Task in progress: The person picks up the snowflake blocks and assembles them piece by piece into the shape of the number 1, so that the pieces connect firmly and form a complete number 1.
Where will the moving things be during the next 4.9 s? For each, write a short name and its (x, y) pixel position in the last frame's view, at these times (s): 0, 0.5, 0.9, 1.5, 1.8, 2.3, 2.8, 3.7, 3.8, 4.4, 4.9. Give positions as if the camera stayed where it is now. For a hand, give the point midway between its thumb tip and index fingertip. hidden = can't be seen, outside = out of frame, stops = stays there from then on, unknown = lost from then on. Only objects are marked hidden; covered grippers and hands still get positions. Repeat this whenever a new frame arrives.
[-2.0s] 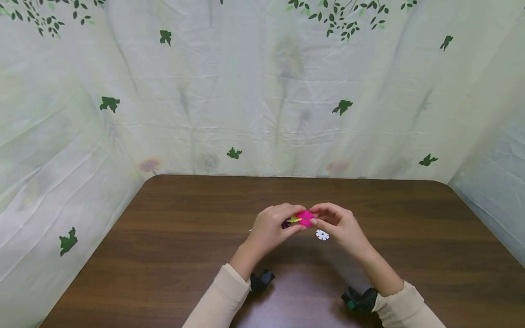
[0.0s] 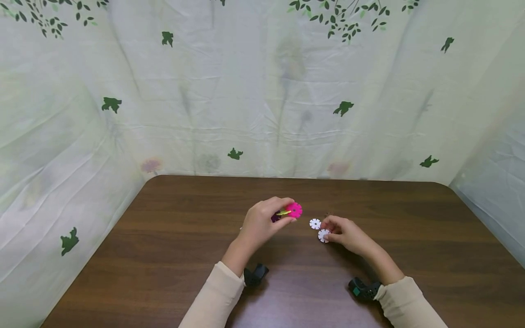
multicolored snowflake block chain: (278, 216) (280, 217) (284, 220) (287, 223) (287, 223) (285, 223) (286, 224) (286, 226) (286, 226) (279, 220) (278, 219)
pink snowflake block: (294, 210) (297, 212) (302, 215) (304, 218) (305, 219) (303, 217) (301, 220) (296, 222) (296, 222) (288, 214) (287, 213)
white snowflake block: (324, 235) (324, 218) (320, 216) (317, 216) (315, 218) (313, 216) (311, 218) (307, 221) (306, 221) (298, 212) (297, 212)
left hand: (287, 212) (289, 213) (294, 217) (298, 219) (298, 220) (297, 219) (298, 221) (299, 222) (299, 221) (290, 213) (289, 212)
right hand: (315, 233) (316, 218) (312, 218) (311, 220) (310, 220) (309, 218) (307, 216) (302, 218) (302, 218) (320, 206) (325, 214)

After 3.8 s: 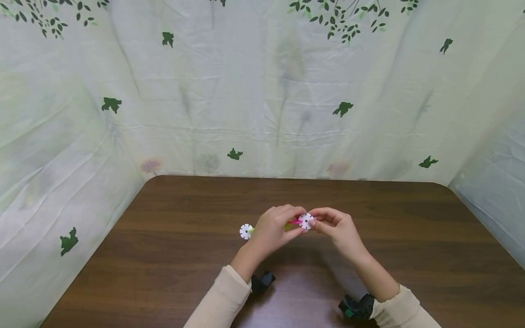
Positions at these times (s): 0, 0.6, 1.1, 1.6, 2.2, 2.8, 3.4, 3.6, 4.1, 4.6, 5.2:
multicolored snowflake block chain: (286, 226) (278, 220) (278, 219) (278, 219) (278, 219) (279, 219) (280, 220) (281, 221) stops
pink snowflake block: (296, 222) (288, 214) (287, 214) (286, 214) (286, 214) (287, 215) (289, 215) (290, 216) stops
white snowflake block: (306, 221) (298, 212) (297, 212) (297, 211) (297, 212) (297, 212) (299, 213) (300, 214) stops
brown snowflake block: hidden hidden (332, 218) (332, 218) (334, 221) (334, 219) (325, 209) (321, 211) (315, 215) stops
left hand: (299, 222) (290, 213) (289, 212) (288, 212) (289, 212) (289, 213) (291, 214) (292, 215) (294, 216) stops
right hand: (302, 218) (320, 207) (325, 215) (321, 218) (324, 222) (325, 215) (320, 209) (316, 212) (311, 217) stops

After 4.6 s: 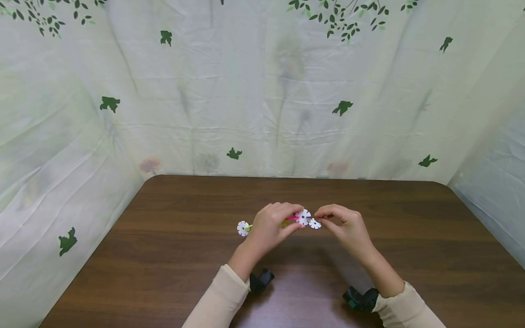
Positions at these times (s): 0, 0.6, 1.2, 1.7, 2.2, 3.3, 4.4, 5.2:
pink snowflake block: (293, 218) (293, 216) (290, 222) (286, 222) (280, 219) (280, 218) (282, 220) (285, 222)
white snowflake block: (304, 217) (303, 215) (299, 219) (294, 219) (289, 214) (287, 214) (290, 215) (293, 219)
brown snowflake block: (314, 216) (312, 215) (309, 218) (305, 216) (298, 212) (297, 212) (299, 215) (303, 217)

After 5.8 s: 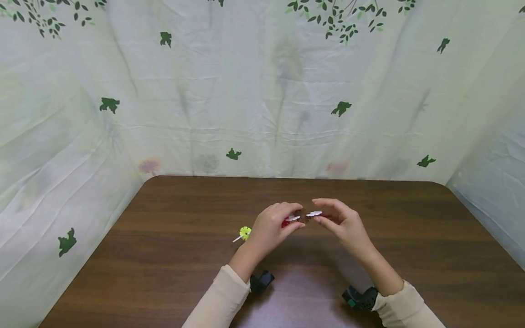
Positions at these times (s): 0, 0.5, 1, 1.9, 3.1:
multicolored snowflake block chain: (284, 224) (285, 222) (295, 232) (317, 240) (312, 258)
pink snowflake block: (285, 223) (286, 221) (301, 222) (316, 227) (312, 244)
white snowflake block: (293, 218) (294, 218) (311, 216) (317, 215) (312, 232)
brown snowflake block: (304, 216) (303, 213) (319, 209) (318, 204) (311, 224)
white snowflake block: (314, 214) (313, 207) (328, 202) (319, 192) (310, 216)
left hand: (296, 217) (296, 215) (298, 218) (305, 226) (302, 240)
right hand: (308, 212) (306, 211) (315, 202) (315, 204) (307, 223)

